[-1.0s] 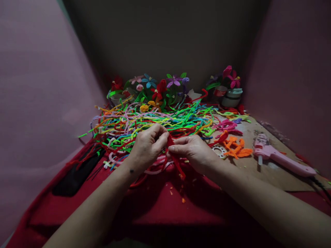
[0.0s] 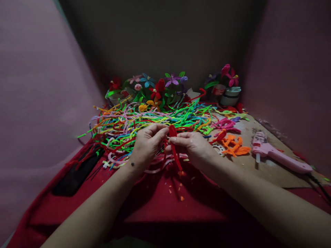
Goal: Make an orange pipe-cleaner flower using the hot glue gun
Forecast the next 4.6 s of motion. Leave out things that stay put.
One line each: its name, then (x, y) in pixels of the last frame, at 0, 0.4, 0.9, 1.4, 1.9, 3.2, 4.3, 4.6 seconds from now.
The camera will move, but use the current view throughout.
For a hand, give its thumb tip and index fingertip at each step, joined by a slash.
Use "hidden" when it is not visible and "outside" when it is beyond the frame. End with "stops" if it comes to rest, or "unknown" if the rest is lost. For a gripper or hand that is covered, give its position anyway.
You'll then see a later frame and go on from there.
red pipe cleaner petal: (173, 140) (179, 135) (175, 138) (173, 138) (170, 139) (175, 135) stops
left hand: (170, 130)/(169, 132) (176, 146)/(179, 146) (175, 144)/(178, 147) (170, 141)/(170, 144) (164, 141)/(163, 144) (171, 135)/(168, 127) (177, 142)/(174, 140) (177, 136)/(173, 141)
right hand: (170, 140)/(170, 143) (176, 133)/(177, 134) (175, 138)/(175, 139) (175, 141)/(172, 141) (175, 142)/(165, 133) (177, 139)/(173, 134) (175, 134)/(178, 136) (175, 133)/(176, 135)

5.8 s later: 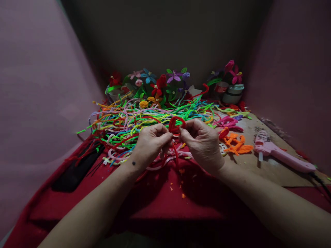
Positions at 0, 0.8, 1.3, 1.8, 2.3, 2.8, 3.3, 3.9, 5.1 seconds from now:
red pipe cleaner petal: (175, 131) (177, 132) (175, 132) (176, 135) (176, 136) (173, 136) (172, 138) (171, 138) (179, 130)
left hand: (175, 135)/(170, 140) (177, 130)/(173, 135) (170, 135)/(163, 139) (179, 137)/(175, 143) (180, 137)/(173, 144) (173, 134)/(174, 130) (173, 134)/(171, 138) (174, 134)/(171, 139) (173, 130)/(172, 132)
right hand: (181, 131)/(180, 130) (177, 126)/(175, 131) (179, 126)/(180, 131) (177, 128)/(177, 136) (178, 128)/(177, 134) (167, 141)/(169, 151) (167, 145)/(169, 153) (169, 144)/(173, 152) (180, 126)/(182, 131)

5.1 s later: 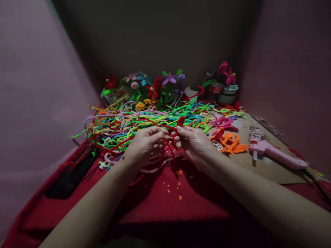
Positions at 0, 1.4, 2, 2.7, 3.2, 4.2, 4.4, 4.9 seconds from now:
red pipe cleaner petal: (175, 132) (172, 135) (174, 137) (172, 138) (167, 137) (173, 139) (174, 136) (206, 127)
left hand: (168, 132)/(168, 134) (175, 137)/(172, 138) (170, 142)/(174, 143) (169, 140)/(168, 146) (156, 125)/(156, 119) (174, 142)/(170, 147) (174, 139)/(172, 145) (204, 130)/(201, 134)
right hand: (176, 128)/(177, 132) (174, 134)/(174, 136) (174, 137)/(183, 139) (173, 139)/(175, 143) (174, 135)/(184, 139) (173, 136)/(172, 139) (173, 132)/(172, 135) (156, 190)/(171, 186)

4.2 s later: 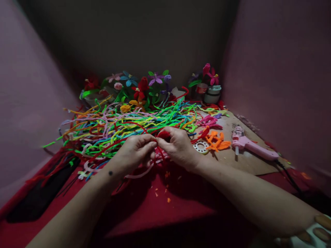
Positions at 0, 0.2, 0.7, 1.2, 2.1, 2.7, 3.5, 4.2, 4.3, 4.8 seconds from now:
red pipe cleaner petal: (159, 141) (160, 138) (191, 128) (201, 133) stops
long red pipe cleaner: hidden hidden hidden (178, 118) (139, 113) (157, 131) (155, 133) (149, 131) stops
left hand: (160, 145)/(157, 150) (160, 142)/(158, 148) (189, 130)/(187, 134) (180, 118)/(180, 119) (123, 119)/(124, 120) (161, 147)/(161, 149) (159, 139)/(158, 136) (136, 133)/(135, 129) (136, 132)/(136, 129) (138, 130)/(141, 126)
right hand: (159, 139)/(158, 141) (159, 135)/(158, 138) (139, 197)/(158, 191) (144, 187)/(162, 189) (171, 127)/(164, 134) (167, 125)/(166, 129) (164, 130)/(162, 130) (165, 128)/(163, 131) (163, 130)/(162, 131) (166, 127)/(164, 129)

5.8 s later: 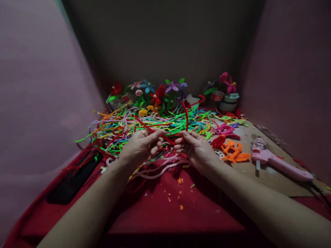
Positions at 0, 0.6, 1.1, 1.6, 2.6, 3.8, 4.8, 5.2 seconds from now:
long red pipe cleaner: (169, 141) (168, 134) (166, 139) (162, 135) (161, 134) (162, 137) (168, 138) (172, 143)
left hand: (163, 134)/(165, 137) (171, 134)/(173, 139) (170, 136)/(172, 138) (167, 135)/(169, 137) (170, 140)/(167, 147) (170, 139)/(167, 145) (172, 146)/(172, 148) (173, 156)/(171, 156)
right hand: (184, 132)/(182, 134) (177, 139)/(173, 141) (174, 144)/(167, 149) (173, 144)/(166, 149) (171, 149)/(169, 153) (166, 155)/(170, 159) (173, 152)/(171, 153) (173, 158)/(175, 164)

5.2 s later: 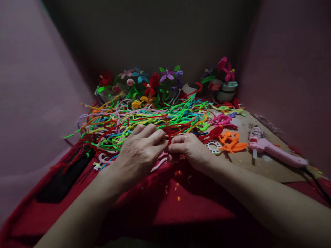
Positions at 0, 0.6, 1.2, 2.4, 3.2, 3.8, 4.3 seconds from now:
long red pipe cleaner: (168, 136) (163, 144) (163, 143) (165, 147) (166, 153) (168, 150) (173, 145)
left hand: (168, 149)/(166, 149) (164, 141)/(162, 144) (168, 146)/(162, 152) (165, 145)/(163, 154) (167, 140)/(168, 146) (170, 137)/(165, 139) (177, 145)/(171, 150)
right hand: (169, 151)/(170, 157) (170, 147)/(166, 153) (168, 152)/(166, 159) (165, 152)/(164, 158) (163, 151)/(165, 154) (164, 148)/(166, 151) (171, 137)/(171, 139)

